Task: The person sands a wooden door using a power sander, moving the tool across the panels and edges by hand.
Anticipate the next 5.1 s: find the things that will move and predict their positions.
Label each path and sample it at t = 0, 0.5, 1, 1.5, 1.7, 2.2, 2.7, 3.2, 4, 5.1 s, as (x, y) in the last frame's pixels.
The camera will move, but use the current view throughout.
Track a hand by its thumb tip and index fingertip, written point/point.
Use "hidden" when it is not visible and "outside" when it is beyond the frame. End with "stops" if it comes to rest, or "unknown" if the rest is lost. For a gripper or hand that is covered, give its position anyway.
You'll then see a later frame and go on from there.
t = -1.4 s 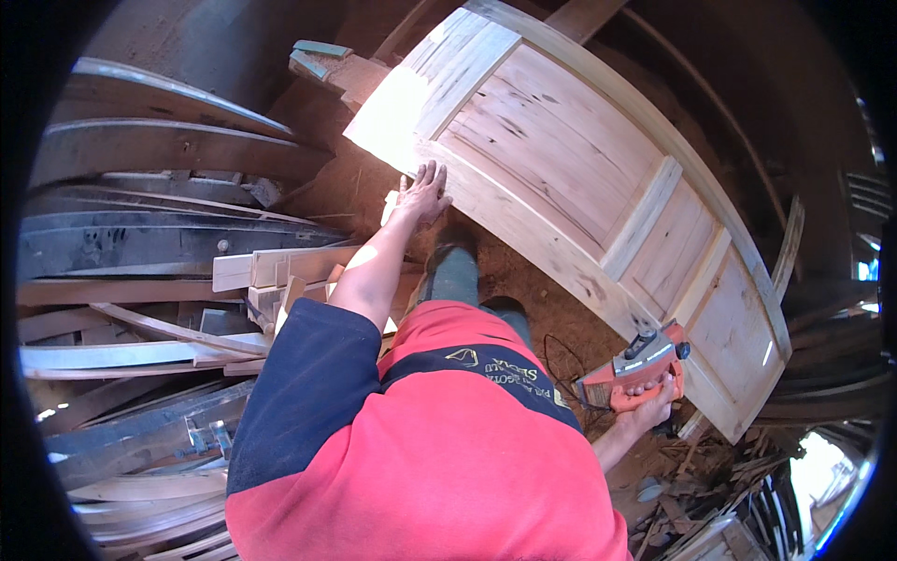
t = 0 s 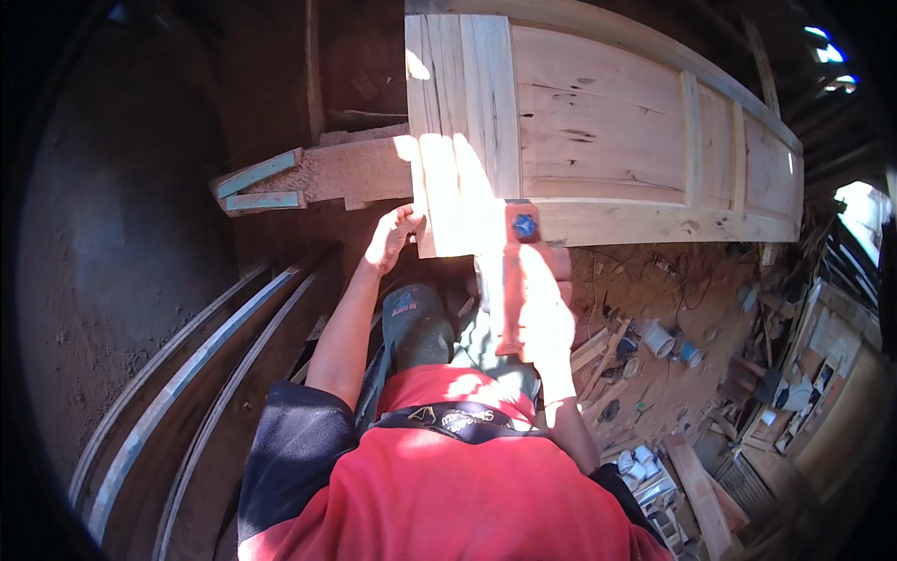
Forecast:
orange corded power planer/sander: (521, 278) (439, 263) (428, 191) (415, 42) (425, 7) (443, 268) (438, 101) outside (461, 167) (437, 280)
left hand: (420, 216)/(427, 210) (284, 159)/(264, 149) (284, 158)/(268, 150) (286, 164)/(269, 158) (289, 159)/(272, 152) (287, 162)/(272, 152) (285, 164)/(269, 156) (288, 159)/(273, 152) (330, 136)/(317, 126) (328, 136)/(317, 137)
right hand: (539, 299)/(530, 303) (436, 320)/(453, 300) (423, 222)/(425, 224) (422, 21)/(412, 53) outside (440, 324)/(456, 305) (440, 112)/(445, 113) outside (457, 197)/(471, 186) (428, 324)/(444, 310)

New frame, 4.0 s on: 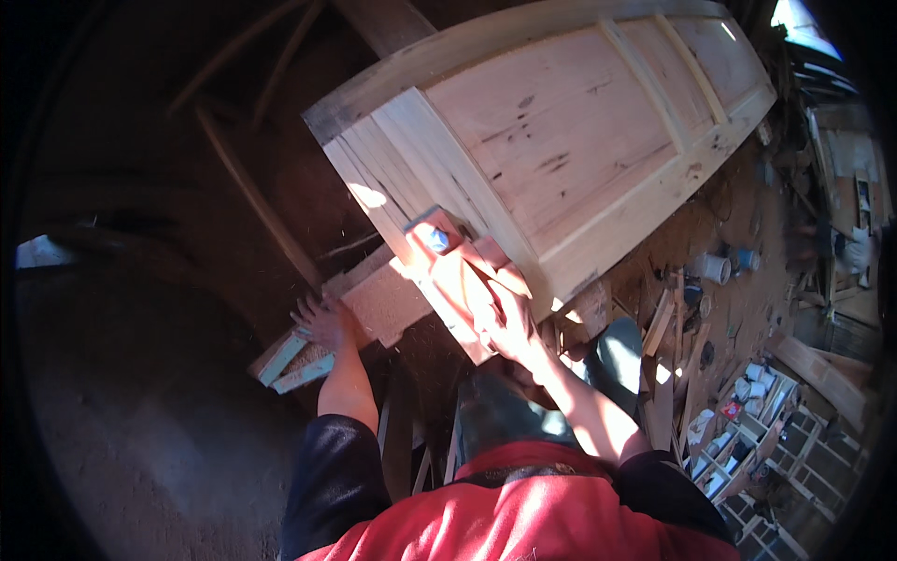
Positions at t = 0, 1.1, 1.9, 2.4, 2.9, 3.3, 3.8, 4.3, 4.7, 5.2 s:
orange corded power planer/sander: (460, 278) (500, 382) (378, 212) (311, 130) (454, 290) (501, 339) (403, 197) (335, 91) (484, 292) (469, 255)
right hand: (475, 310)/(479, 287) (514, 424)/(521, 404) (377, 236)/(394, 219) (287, 108)/(301, 114) (475, 313)/(472, 307) (514, 379)/(513, 368) (414, 200)/(420, 196) (318, 55)/(328, 72) (502, 317)/(502, 298) (493, 288)/(491, 269)

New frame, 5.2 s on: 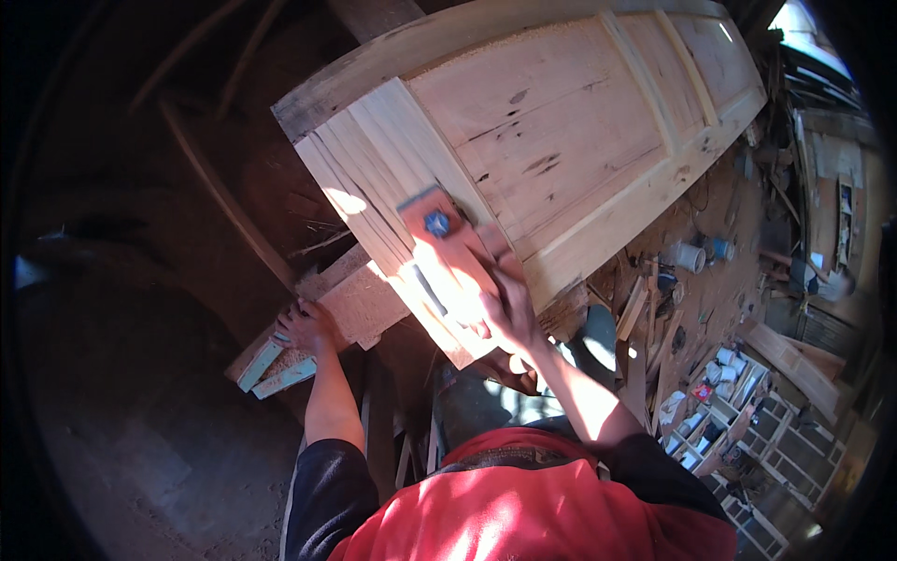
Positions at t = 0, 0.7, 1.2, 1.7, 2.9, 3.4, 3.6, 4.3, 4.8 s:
orange corded power planer/sander: (454, 264) (335, 88) (533, 347) (471, 229) (543, 327) (485, 209) (445, 152) (517, 269) (511, 260)
left hand: (303, 300)/(294, 302) (306, 304)/(294, 304) (300, 299)/(290, 302) (319, 244)/(345, 226) (337, 229)/(342, 235) (345, 226)/(351, 230) stops
right hand: (481, 301)/(477, 278) (310, 30)/(320, 46) (555, 386)/(544, 368) (486, 250)/(472, 230) (561, 364)/(559, 341) (502, 227)/(488, 207) (451, 143)/(440, 146) (542, 292)/(521, 266) (533, 289)/(517, 277)

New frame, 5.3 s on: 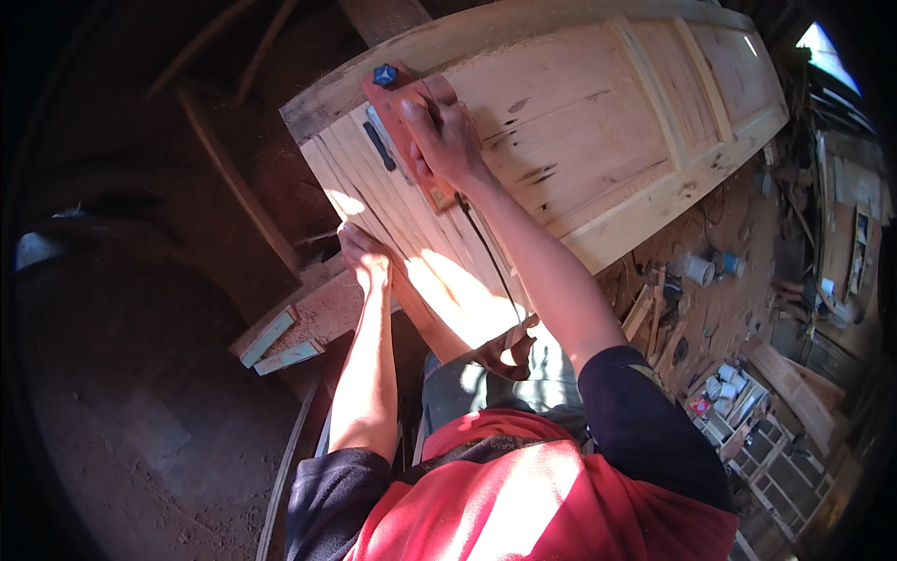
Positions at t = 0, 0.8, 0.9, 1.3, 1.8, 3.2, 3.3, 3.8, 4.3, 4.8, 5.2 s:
orange corded power planer/sander: (409, 133) (607, 373) (629, 370) (696, 406) (743, 327) (798, 310) (792, 301) (807, 247) (820, 210) (825, 176) (820, 144)
left hand: (349, 224)/(359, 234) (356, 211)/(348, 212) (362, 211)/(338, 206) (492, 295)/(476, 264) (485, 292)/(472, 263) (753, 174)/(753, 172) (741, 174)/(739, 171) (746, 181)/(740, 176) (775, 182)/(772, 172) (784, 123)/(782, 108) (785, 123)/(783, 108)
right hand: (406, 107)/(407, 124) (634, 389)/(627, 373) (658, 405)/(654, 390) (709, 426)/(709, 411) (757, 344)/(756, 336) (809, 327)/(803, 326) (802, 315)/(796, 314) (812, 252)/(809, 253) (823, 211)/(822, 212) (831, 181)/(830, 180) (824, 146)/(823, 146)

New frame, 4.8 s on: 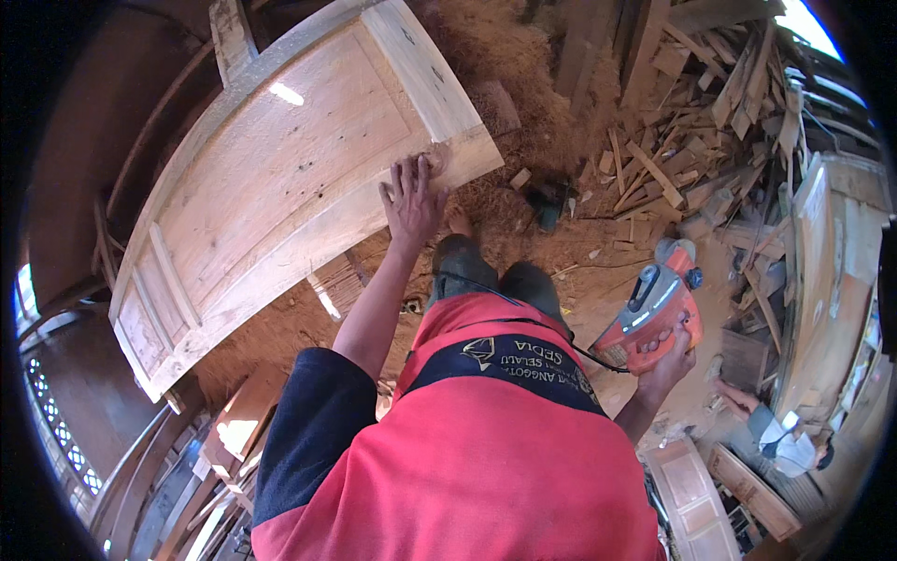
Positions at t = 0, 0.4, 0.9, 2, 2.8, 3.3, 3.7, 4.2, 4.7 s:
orange corded power planer/sander: (655, 309) (651, 204) (553, 101) (326, 171) (335, 148) (326, 169) hidden hidden hidden
left hand: (445, 192)/(419, 159) (442, 192)/(418, 160) (493, 261)/(494, 267) (504, 354)/(520, 355) (437, 400)/(456, 392) (533, 375)/(539, 367) (512, 401)/(523, 378) (492, 443)/(500, 423) (530, 425)/(534, 414)
right hand: (683, 323)/(678, 319) (669, 205)/(669, 205) (558, 96)/(564, 101) (306, 171)/(306, 155) (302, 138)/(312, 124) (291, 196)/(298, 167) (276, 296)/(270, 272) (256, 352)/(247, 333) (354, 437)/(350, 431)

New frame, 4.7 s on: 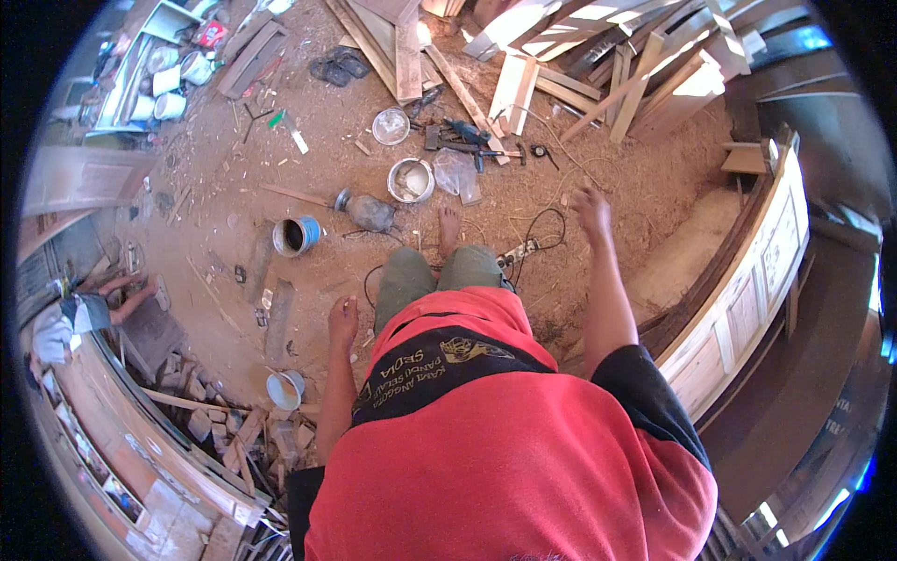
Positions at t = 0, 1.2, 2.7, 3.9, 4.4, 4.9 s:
small white glue bottle: hidden hidden (583, 109) (581, 106) (681, 91) (724, 167)
left hand: (355, 298)/(355, 300) (330, 262)/(329, 259) (555, 132)/(551, 131) (565, 100)/(565, 102) (662, 90)/(662, 89) (716, 174)/(710, 170)
right hand: (577, 193)/(580, 188) (445, 356)/(450, 358) (542, 327)/(540, 330) (537, 328)/(524, 327) (568, 305)/(564, 306) (597, 303)/(591, 304)

